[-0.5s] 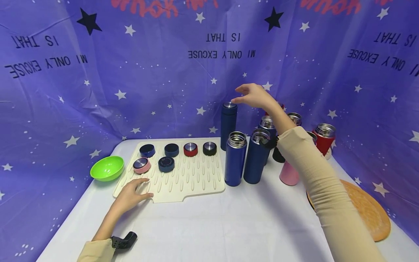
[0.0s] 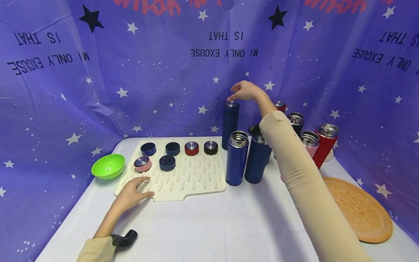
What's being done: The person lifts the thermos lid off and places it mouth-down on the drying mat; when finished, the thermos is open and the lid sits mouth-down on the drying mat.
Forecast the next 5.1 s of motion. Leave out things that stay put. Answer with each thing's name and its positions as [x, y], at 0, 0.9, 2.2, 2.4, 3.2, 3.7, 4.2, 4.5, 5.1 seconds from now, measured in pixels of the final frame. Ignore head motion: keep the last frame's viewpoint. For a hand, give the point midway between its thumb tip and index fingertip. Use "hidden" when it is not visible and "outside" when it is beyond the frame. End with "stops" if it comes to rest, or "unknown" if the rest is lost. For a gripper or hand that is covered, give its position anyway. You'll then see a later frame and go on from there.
navy blue thermos body: [230, 126] [230, 126] [230, 126] [231, 127] [230, 128] [229, 116] [233, 102] [233, 94] [230, 108]
navy blue lid with steel top: [232, 106] [232, 106] [232, 106] [232, 108] [233, 107] [235, 93] [241, 72] [245, 61] [246, 67]
right hand: [229, 94] [229, 104] [230, 108] [230, 109] [230, 108] [232, 93] [239, 69] [241, 59] [242, 66]

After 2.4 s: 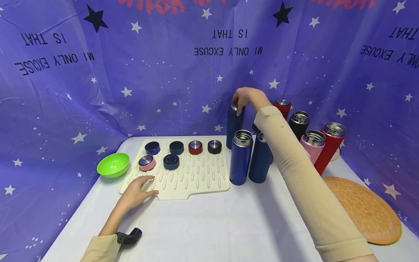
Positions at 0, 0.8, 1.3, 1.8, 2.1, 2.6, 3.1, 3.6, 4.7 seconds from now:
navy blue thermos body: [234, 126] [233, 127] [233, 115] [236, 101] [236, 93] [234, 107] [245, 151] [247, 182] [241, 190]
navy blue lid with steel top: [236, 107] [236, 106] [239, 91] [245, 71] [249, 59] [250, 65] [258, 116] [255, 152] [245, 163]
right hand: [234, 108] [234, 107] [236, 91] [243, 67] [245, 57] [246, 64] [254, 113] [251, 150] [247, 167]

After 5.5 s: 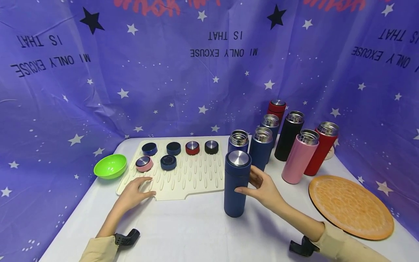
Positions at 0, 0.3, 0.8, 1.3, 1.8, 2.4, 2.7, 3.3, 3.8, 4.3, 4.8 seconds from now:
navy blue thermos body: [236, 188] [231, 188] [226, 186] [229, 183] [234, 179] [238, 181] [238, 182] [239, 181] [238, 182] [239, 176] [241, 175]
navy blue lid with steel top: [238, 161] [228, 159] [217, 155] [211, 161] [211, 166] [211, 176] [209, 178] [206, 175] [204, 174] [205, 166] [207, 167]
right hand: [237, 178] [230, 176] [223, 171] [221, 174] [223, 177] [224, 182] [224, 183] [230, 183] [228, 183] [228, 179] [231, 177]

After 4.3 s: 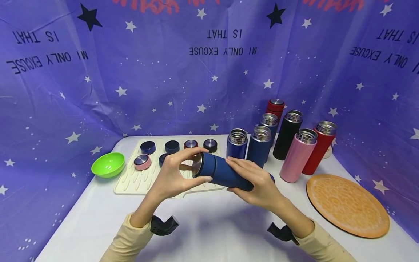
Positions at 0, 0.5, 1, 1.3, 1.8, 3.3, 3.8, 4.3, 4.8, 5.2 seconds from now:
navy blue thermos body: [238, 175] [240, 174] [242, 179] [242, 177] [241, 174] [244, 175] [248, 185] [240, 181] [239, 180] [241, 184]
navy blue lid with steel top: [204, 165] [206, 166] [208, 172] [206, 170] [205, 166] [208, 167] [210, 177] [207, 169] [207, 168] [208, 175]
left hand: [208, 166] [210, 167] [210, 177] [208, 172] [207, 166] [210, 167] [214, 179] [209, 169] [210, 169] [208, 177]
right hand: [227, 177] [230, 176] [232, 180] [231, 179] [229, 177] [231, 177] [235, 181] [229, 181] stops

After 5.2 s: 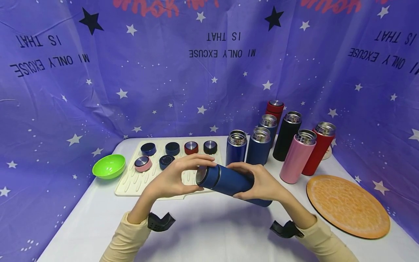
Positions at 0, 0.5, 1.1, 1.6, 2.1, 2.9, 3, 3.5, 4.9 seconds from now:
navy blue thermos body: [241, 185] [237, 180] [239, 181] [237, 180] [239, 182] [237, 181] [237, 180] [237, 178] [234, 145]
navy blue lid with steel top: [208, 175] [206, 169] [207, 173] [206, 169] [206, 172] [203, 165] [201, 164] [194, 159] [191, 157]
left hand: [207, 178] [206, 170] [207, 174] [207, 171] [209, 173] [204, 166] [203, 164] [196, 160] [193, 157]
right hand: [229, 183] [228, 179] [228, 181] [227, 180] [228, 182] [230, 180] [230, 180] [232, 176] [235, 135]

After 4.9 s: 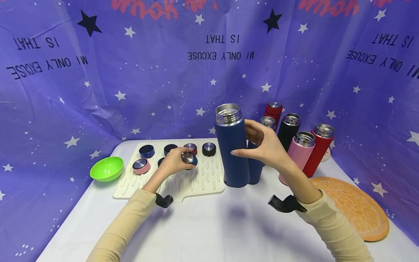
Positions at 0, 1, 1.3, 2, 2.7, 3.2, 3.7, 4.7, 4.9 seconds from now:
navy blue thermos body: [233, 147] [235, 106] [237, 89] [241, 78] [241, 82] [241, 90] [237, 99] [232, 112] [231, 118]
left hand: [192, 159] [191, 161] [191, 161] [178, 162] [151, 175] [144, 186] stops
right hand: [234, 137] [238, 92] [238, 76] [241, 64] [243, 68] [241, 77] [238, 85] [233, 97] [233, 103]

